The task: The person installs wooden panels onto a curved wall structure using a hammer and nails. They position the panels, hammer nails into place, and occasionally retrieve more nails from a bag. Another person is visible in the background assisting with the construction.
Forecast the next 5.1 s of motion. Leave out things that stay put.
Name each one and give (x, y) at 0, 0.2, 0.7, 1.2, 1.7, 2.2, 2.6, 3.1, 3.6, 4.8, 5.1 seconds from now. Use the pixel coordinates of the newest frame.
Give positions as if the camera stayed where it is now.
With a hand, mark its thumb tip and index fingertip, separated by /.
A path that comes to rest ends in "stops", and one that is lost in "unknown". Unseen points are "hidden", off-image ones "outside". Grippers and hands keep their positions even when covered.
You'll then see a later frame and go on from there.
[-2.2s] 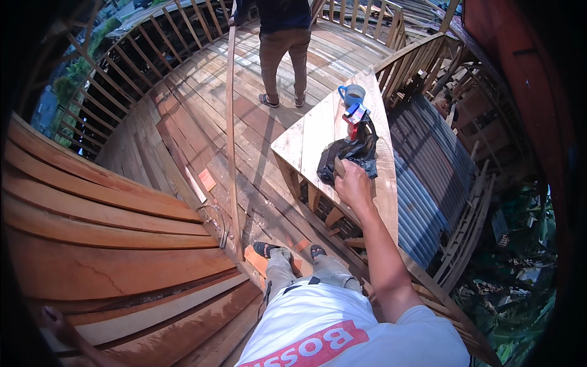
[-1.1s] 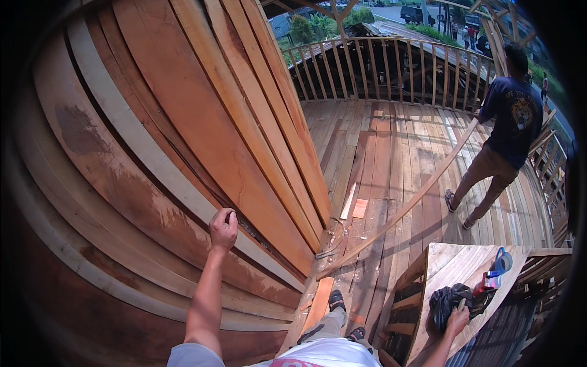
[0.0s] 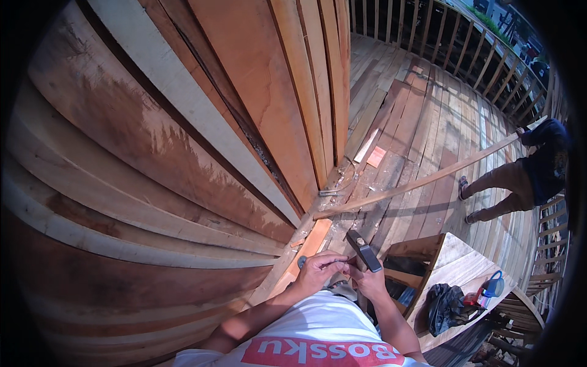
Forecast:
hammer with wooden handle: (362, 256) (350, 249) (341, 218) (274, 174) (251, 166) (252, 163) (254, 163) (253, 125) (183, 8) (191, 23) (195, 1)
small metal nail: (343, 261) (331, 253) (228, 199) (176, 163) (155, 151) (116, 27) (120, 26) (123, 23) stops
left hand: (342, 264)/(346, 259) (332, 254)/(336, 253) (232, 200)/(234, 193) (182, 162)/(181, 157) (159, 154)/(155, 150) (116, 35)/(114, 33) (119, 34)/(117, 32) (123, 29)/(121, 25) stops
right hand: (343, 266)/(345, 266) (335, 258)/(338, 259) (331, 232)/(333, 234) (289, 190)/(292, 194) (264, 183)/(268, 179) (268, 178)/(266, 174) (270, 179)/(267, 172) (274, 145)/(273, 139) (226, 40)/(199, 9) (212, 54)/(191, 25) (219, 35)/outside

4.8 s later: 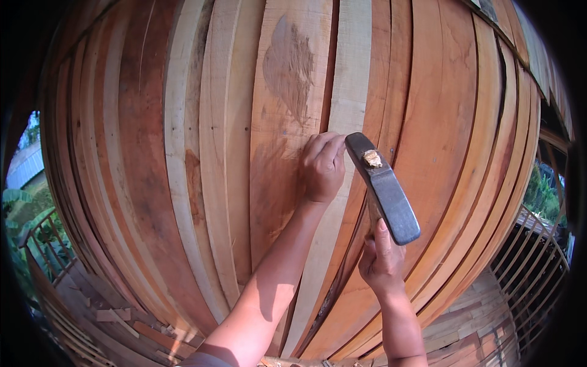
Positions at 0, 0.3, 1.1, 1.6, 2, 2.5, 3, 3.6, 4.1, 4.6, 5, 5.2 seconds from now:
hammer with wooden handle: (378, 202) (394, 190) (379, 175) (375, 140) (381, 152) (375, 173) (377, 168) (393, 177) (404, 185) (428, 231) (449, 258) (369, 166)
left hand: (344, 142)/(344, 137) (342, 140)/(344, 136) (344, 140)/(344, 136) (344, 148)/(345, 140) (353, 191)/(355, 183) (355, 190)/(358, 181) (354, 191)/(356, 184) (353, 190)/(355, 186) (353, 188)/(355, 186) (354, 192)/(355, 190) (356, 191)/(357, 190) (355, 200)/(355, 199)
right hand: (368, 235)/(373, 211) (383, 231)/(398, 205) (374, 222)/(385, 190) (377, 192)/(383, 154) (377, 202)/(390, 167) (369, 221)/(380, 193) (373, 221)/(384, 192) (382, 220)/(400, 195) (381, 229)/(405, 211) (385, 251)/(422, 246) (387, 237)/(413, 222) (370, 208)/(373, 182)

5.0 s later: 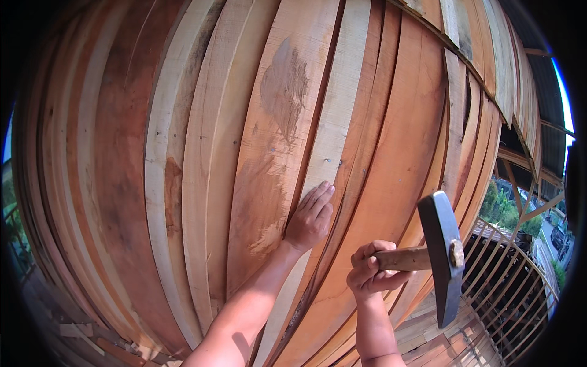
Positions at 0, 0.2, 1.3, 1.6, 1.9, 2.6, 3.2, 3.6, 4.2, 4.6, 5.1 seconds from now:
hammer with wooden handle: (417, 258) (340, 184) (393, 238) (408, 210) (350, 186) (360, 228) (328, 184) (339, 311) outside outside outside
left hand: (327, 206)/(328, 205) (326, 214)/(326, 213) (316, 244)/(318, 227) (311, 242)/(313, 225) (310, 244)/(312, 227) (314, 244)/(316, 230) (304, 243)/(305, 228) (297, 299)/(305, 282) outside (171, 351)/(171, 344) (151, 363)/(151, 361)
right hand: (360, 245)/(385, 231) (339, 222)/(345, 198) (353, 233)/(375, 219) (365, 237)/(399, 221) (340, 227)/(361, 201) (333, 228)/(352, 208) (328, 222)/(343, 192) (330, 329)/(344, 317) outside outside outside

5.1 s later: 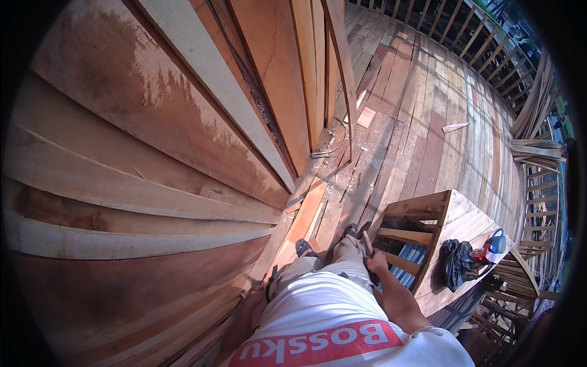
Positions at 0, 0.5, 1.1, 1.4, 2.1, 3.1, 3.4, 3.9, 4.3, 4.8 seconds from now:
hammer with wooden handle: (367, 241) (363, 261) (425, 302) (417, 306) (415, 304) (416, 301) (422, 304) (429, 307) stops
left hand: (267, 289)/(265, 289) (264, 251)/(260, 246) (448, 265)/(452, 263) (452, 253)/(454, 256) (454, 252)/(456, 253) (314, 241)/(312, 240) (303, 246)/(302, 248) (235, 267)/(235, 268) (243, 264)/(242, 263) (252, 264)/(253, 265)
right hand: (365, 257)/(373, 253) (358, 280)/(365, 275) (412, 304)/(414, 306) (405, 306)/(406, 308) (403, 305)/(402, 309) (401, 302)/(402, 305) (408, 302)/(407, 305) (419, 304)/(419, 304) (421, 304)/(420, 305) (415, 305)/(414, 306)

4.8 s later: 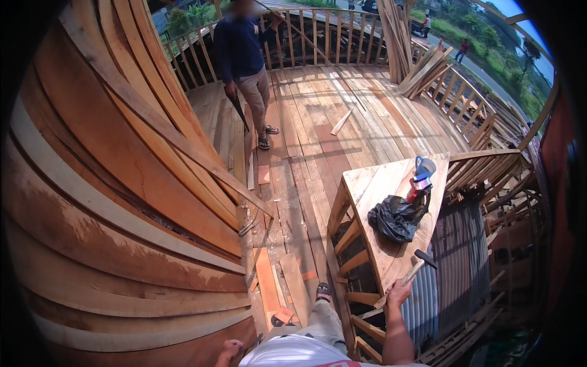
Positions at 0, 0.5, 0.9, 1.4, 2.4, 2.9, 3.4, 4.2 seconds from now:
hammer with wooden handle: (414, 271) (408, 275) (411, 274) (415, 276) (418, 280) (337, 289) (300, 289) (254, 298)
left hand: (241, 343)/(243, 344) (267, 313)/(267, 314) (260, 324)/(260, 324) (171, 252)/(171, 250) (167, 246)/(166, 241) (166, 242)/(166, 240) (196, 289)/(197, 288) (202, 263)/(203, 262)
right hand: (399, 280)/(400, 281) (395, 283)/(396, 285) (397, 284)/(398, 286) (402, 284)/(403, 285) (403, 286)/(408, 288) (334, 302)/(335, 303) (297, 302)/(299, 303) (255, 307)/(255, 311)

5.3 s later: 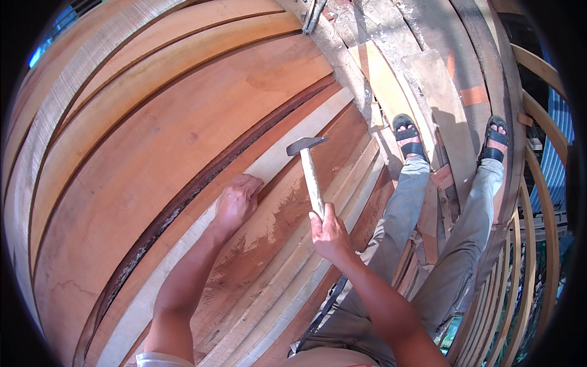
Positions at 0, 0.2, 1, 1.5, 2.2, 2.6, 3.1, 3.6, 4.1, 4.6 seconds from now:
hammer with wooden handle: (310, 174) (340, 158) (333, 150) (304, 180) (305, 180) (301, 180) (291, 189) (303, 186) (293, 187) (299, 180)
small metal nail: hidden hidden hidden (257, 168) (267, 163) (269, 162) (268, 162) stops
left hand: (256, 187)/(257, 185) (257, 188)/(259, 186) (257, 192)/(261, 188) (257, 171)/(259, 168) (264, 165)/(268, 161) stops
right hand: (311, 214)/(323, 212) (319, 193)/(328, 195) (330, 180)/(338, 184) (307, 215)/(318, 213) (310, 214)/(320, 209) (305, 224)/(316, 219) (299, 228)/(309, 223) (301, 228)/(311, 220) (300, 226)/(311, 222) (302, 223)/(312, 218)

